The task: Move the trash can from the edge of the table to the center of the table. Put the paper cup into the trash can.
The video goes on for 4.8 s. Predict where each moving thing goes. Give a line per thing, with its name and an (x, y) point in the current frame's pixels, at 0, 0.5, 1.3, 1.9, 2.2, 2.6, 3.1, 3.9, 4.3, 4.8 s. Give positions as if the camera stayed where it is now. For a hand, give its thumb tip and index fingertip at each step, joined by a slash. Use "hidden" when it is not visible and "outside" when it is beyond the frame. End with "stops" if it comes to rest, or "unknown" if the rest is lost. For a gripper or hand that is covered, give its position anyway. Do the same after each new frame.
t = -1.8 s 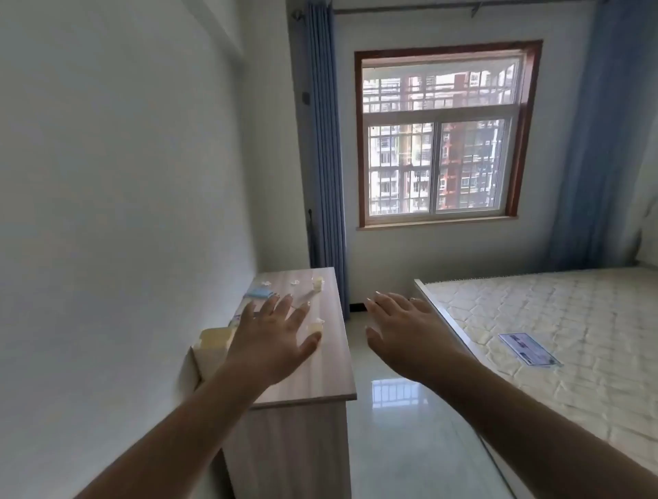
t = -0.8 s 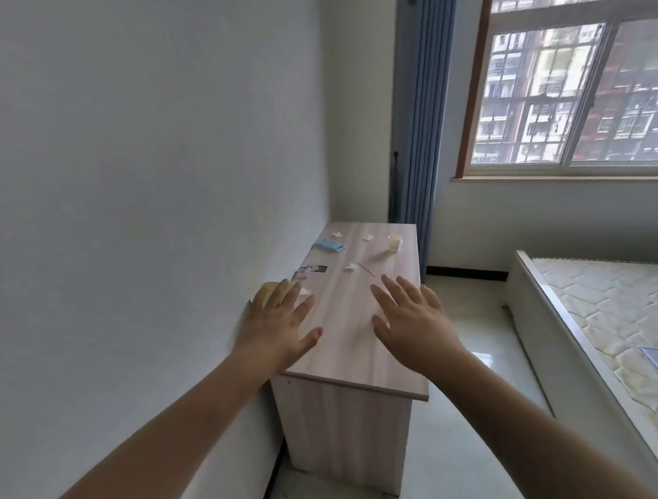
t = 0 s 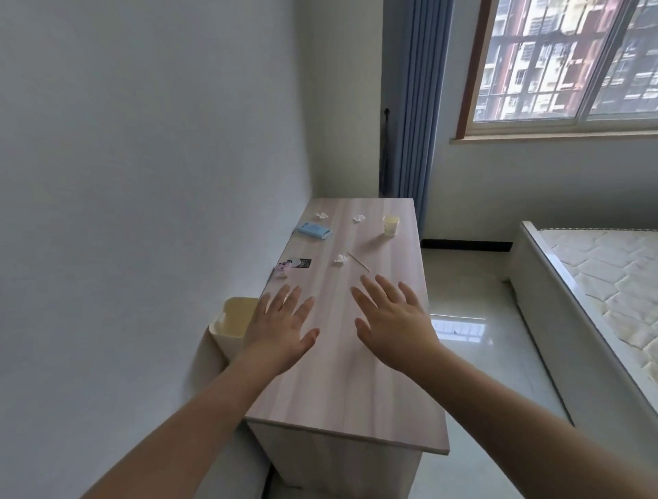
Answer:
small cream plastic trash can: (234, 323) (234, 323) (234, 323) (253, 323) (269, 327) (300, 320) (321, 314) (341, 321) (355, 320) (382, 350)
paper cup: (386, 316) (386, 316) (386, 316) (386, 316) (386, 316) (386, 316) (386, 316) (388, 290) (365, 329) (375, 363)
left hand: (317, 324)/(312, 290) (267, 325)/(260, 308) (228, 354)/(216, 345) (224, 331)/(219, 330) (245, 325)/(242, 329) (277, 316)/(276, 325) (300, 312)/(301, 313) (328, 317)/(320, 323) (343, 317)/(335, 321) (368, 339)/(359, 345)
right hand: (353, 316)/(353, 283) (307, 299)/(304, 274) (254, 312)/(268, 302) (274, 320)/(274, 319) (288, 320)/(288, 318) (316, 307)/(322, 307) (373, 312)/(385, 292) (380, 297)/(392, 268) (356, 344)/(363, 304) (365, 375)/(379, 338)

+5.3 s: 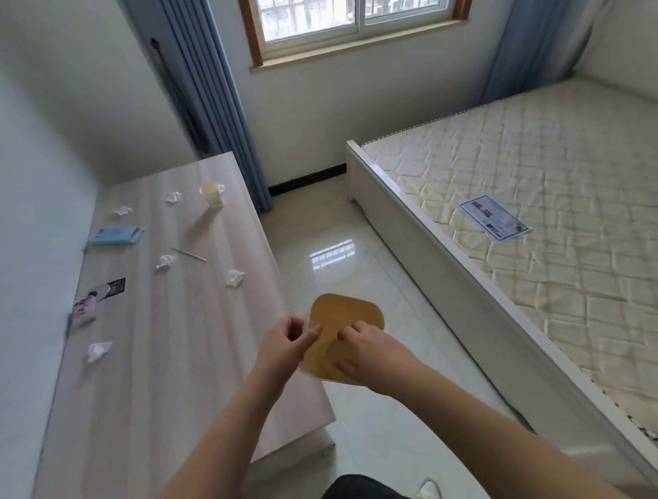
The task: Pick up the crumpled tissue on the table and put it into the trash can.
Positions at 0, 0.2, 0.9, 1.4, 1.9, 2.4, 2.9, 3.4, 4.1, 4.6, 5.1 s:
small cream plastic trash can: (340, 334) (381, 314) (386, 266) (338, 219) (301, 211) (240, 242) (194, 291) (179, 290) (158, 297) (125, 330) (131, 339)
paper cup: (338, 356) (385, 333) (394, 281) (344, 229) (311, 219) (257, 244) (212, 289) (195, 283) (172, 289) (140, 321) (142, 331)
crumpled white tissue: (234, 278) (234, 278) (234, 278) (234, 278) (234, 278) (234, 278) (234, 278) (234, 278) (165, 281) hidden hidden
left hand: (321, 326)/(311, 334) (361, 301)/(350, 312) (371, 254)/(359, 265) (322, 212)/(315, 224) (284, 210)/(281, 219) (224, 245)/(224, 256) (179, 305)/(181, 315) (164, 300)/(170, 317) (151, 312)/(153, 317) (118, 349)/(123, 354) (125, 351)/(134, 369)
right hand: (337, 359)/(342, 336) (419, 319)/(416, 302) (438, 263)/(428, 239) (396, 211)/(385, 193) (343, 181)/(330, 168) (273, 197)/(250, 190) (228, 255)/(201, 255) (242, 267)/(222, 280) (169, 271)/(162, 281) (99, 327)/(87, 340) (106, 343)/(103, 352)

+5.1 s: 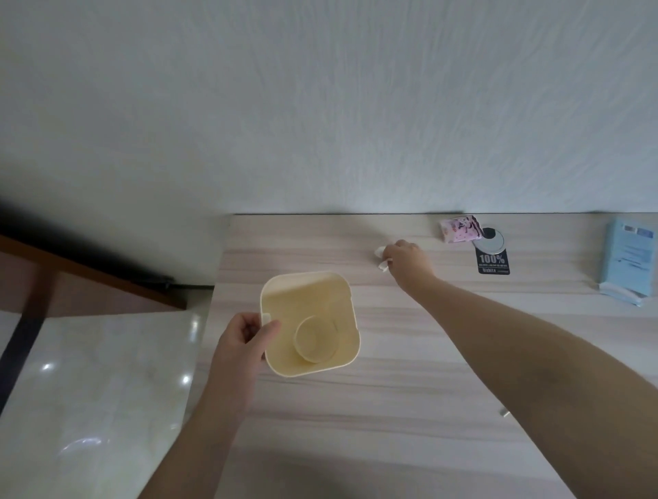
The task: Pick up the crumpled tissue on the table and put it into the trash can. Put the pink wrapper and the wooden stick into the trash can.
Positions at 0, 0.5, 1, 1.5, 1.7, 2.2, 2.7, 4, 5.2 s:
small cream plastic trash can: (311, 323) (341, 314) (395, 314) (446, 330) (456, 336) (473, 358) (479, 356) (408, 318) (450, 389)
paper cup: (316, 339) (353, 333) (407, 336) (449, 351) (456, 356) (467, 376) hidden (415, 337) hidden
crumpled white tissue: (382, 258) (359, 283) hidden hidden hidden hidden hidden hidden hidden
crumpled white tissue: (526, 341) (526, 341) (526, 341) (526, 341) (518, 333) (557, 333) (457, 381) hidden hidden
pink wrapper: (461, 228) (461, 228) (461, 228) (461, 228) (461, 228) (461, 228) (461, 228) (449, 242) (499, 415)
left hand: (278, 324)/(272, 324) (318, 307)/(311, 309) (371, 302)/(363, 309) (412, 314)/(403, 320) (420, 322)/(410, 326) (446, 344)/(425, 343) (448, 349)/(426, 350) (376, 318)/(363, 319) (424, 384)/(411, 385)
right hand: (394, 259)/(386, 255) (367, 296)/(367, 290) (418, 299)/(407, 295) (523, 325)/(521, 309) (528, 336)/(526, 324) (548, 336)/(555, 333) (448, 380)/(436, 361) (461, 254)/(455, 233) (513, 408)/(516, 383)

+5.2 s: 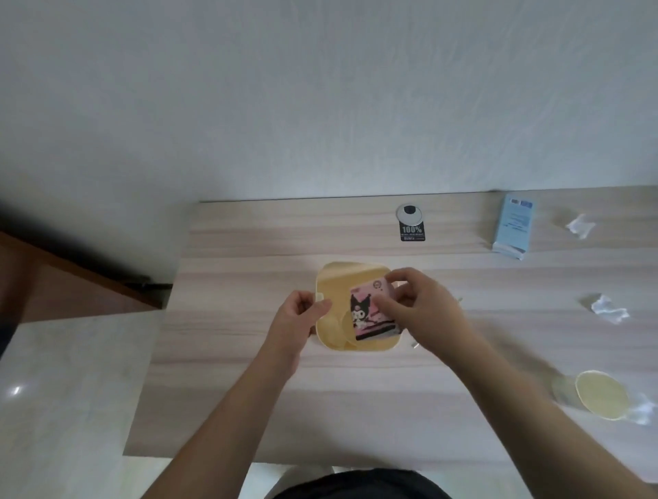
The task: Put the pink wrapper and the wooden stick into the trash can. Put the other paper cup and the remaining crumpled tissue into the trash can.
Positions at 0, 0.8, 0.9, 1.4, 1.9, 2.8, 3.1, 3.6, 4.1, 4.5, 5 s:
small cream plastic trash can: (350, 306) (294, 334) (292, 335) (328, 347) (358, 335) (397, 331) (418, 336) (429, 350) (392, 370) (425, 388) (497, 383)
paper cup: hidden hidden hidden (327, 369) (364, 354) (407, 351) (427, 358) (434, 371) (395, 394) (423, 409) (493, 406)
pink wrapper: (372, 310) (274, 345) (269, 344) (301, 351) (334, 339) (377, 343) (397, 345) (408, 348) (371, 368) (397, 381) (465, 376)
wooden stick: (432, 324) (432, 324) (432, 324) (432, 324) (432, 324) (467, 317) (518, 298) (468, 396) (381, 414) (401, 428) hidden
left hand: (330, 303)/(321, 304) (272, 331)/(263, 335) (267, 332)/(260, 334) (299, 338)/(297, 336) (327, 333)/(323, 332) (364, 335)/(362, 333) (388, 333)/(383, 335) (399, 336)/(392, 340) (363, 361)/(357, 360) (395, 376)/(385, 370) (466, 370)/(450, 362)
right hand: (375, 298)/(380, 283) (303, 333)/(291, 310) (318, 336)/(294, 322) (419, 364)/(413, 356) (433, 359)/(435, 362) (469, 346)/(470, 342) (495, 317)/(498, 319) (475, 371)/(470, 375) (420, 386)/(413, 364) (543, 417)/(540, 392) (598, 416)/(625, 381)

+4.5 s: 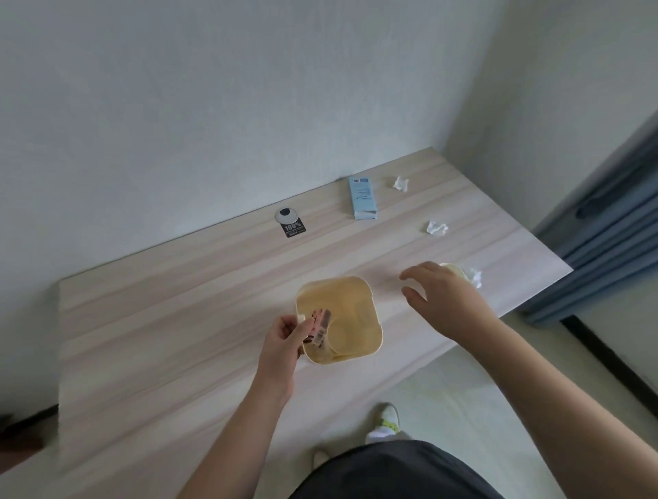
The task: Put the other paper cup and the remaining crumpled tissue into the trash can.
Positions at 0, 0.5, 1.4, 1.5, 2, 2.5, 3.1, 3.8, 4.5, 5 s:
small cream plastic trash can: (339, 319) (381, 290) (432, 265) (436, 264) (428, 267) (400, 261) (401, 251) (419, 226) (402, 212) (394, 222)
paper cup: (344, 334) (386, 306) (437, 278) (441, 277) hidden hidden hidden hidden hidden hidden
paper cup: (452, 272) (452, 272) (497, 227) (497, 232) (437, 266) (405, 272) (406, 262) (428, 234) (410, 217) (402, 227)
crumpled white tissue: (474, 278) (474, 278) (474, 278) (474, 278) (474, 278) (474, 278) (474, 278) (457, 242) hidden hidden
crumpled white tissue: (437, 228) (437, 228) (437, 228) (437, 228) (437, 228) (437, 228) (437, 228) (437, 228) (423, 211) hidden
crumpled white tissue: (401, 184) (401, 184) (401, 184) (401, 184) (401, 184) (401, 184) (401, 184) (401, 184) (401, 184) (401, 197)
pink wrapper: (319, 326) (361, 296) (415, 269) (419, 270) (416, 271) (384, 266) (384, 257) (407, 229) (392, 217) (384, 229)
wooden stick: (332, 352) hidden hidden hidden hidden hidden hidden (441, 239) hidden hidden
left hand: (315, 321)/(307, 324) (358, 289)/(349, 293) (421, 259)/(401, 269) (424, 260)/(405, 269) (421, 260)/(401, 273) (390, 256)/(374, 268) (386, 247)/(371, 257) (406, 223)/(394, 232) (390, 212)/(381, 220) (380, 228)/(375, 231)
right hand: (406, 286)/(401, 275) (446, 284)/(450, 257) (493, 240)/(491, 206) (494, 246)/(486, 212) (436, 277)/(427, 244) (399, 280)/(394, 243) (459, 253)/(459, 240) (456, 246)/(450, 246) (416, 209)/(415, 209) (406, 193)/(403, 192)

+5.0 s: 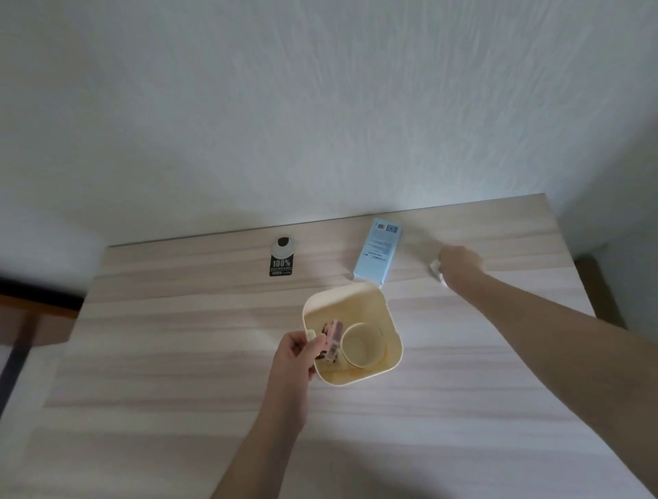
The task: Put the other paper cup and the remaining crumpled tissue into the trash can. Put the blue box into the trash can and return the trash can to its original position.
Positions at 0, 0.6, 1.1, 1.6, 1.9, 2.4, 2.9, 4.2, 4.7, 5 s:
small cream plastic trash can: (353, 333) (356, 346) (323, 368) (269, 398) (265, 393) (305, 344) (305, 328) (290, 371) (264, 422) (250, 428)
paper cup: (362, 345) (365, 360) (323, 386) (274, 416) (269, 412) (311, 359) (313, 337) (295, 385) (262, 446) (256, 456)
crumpled white tissue: (437, 270) (418, 313) (301, 406) (248, 416) (243, 410) (282, 363) (284, 350) (266, 387) (244, 435) (231, 451)
pink wrapper: (330, 341) (333, 356) (297, 368) (247, 391) (243, 386) (285, 338) (284, 322) (267, 360) hidden hidden
light blue box: (377, 252) (377, 252) (377, 252) (377, 252) (377, 252) (377, 252) (378, 248) (323, 357) (270, 387) (259, 404)
left hand: (320, 339)/(317, 338) (327, 350)/(320, 352) (291, 371)/(289, 371) (241, 393)/(237, 393) (231, 396)/(241, 382) (275, 346)/(270, 345) (275, 332)/(273, 331) (255, 364)/(261, 359) (242, 414)/(235, 412) (226, 422)/(221, 422)
right hand: (441, 269)/(443, 263) (418, 312)/(415, 308) (317, 405)/(290, 381) (267, 410)/(248, 398) (318, 379)/(305, 369) (387, 302)/(391, 284) (354, 264)/(400, 245) (325, 408)/(336, 373) (247, 420)/(278, 387) (216, 439)/(240, 408)

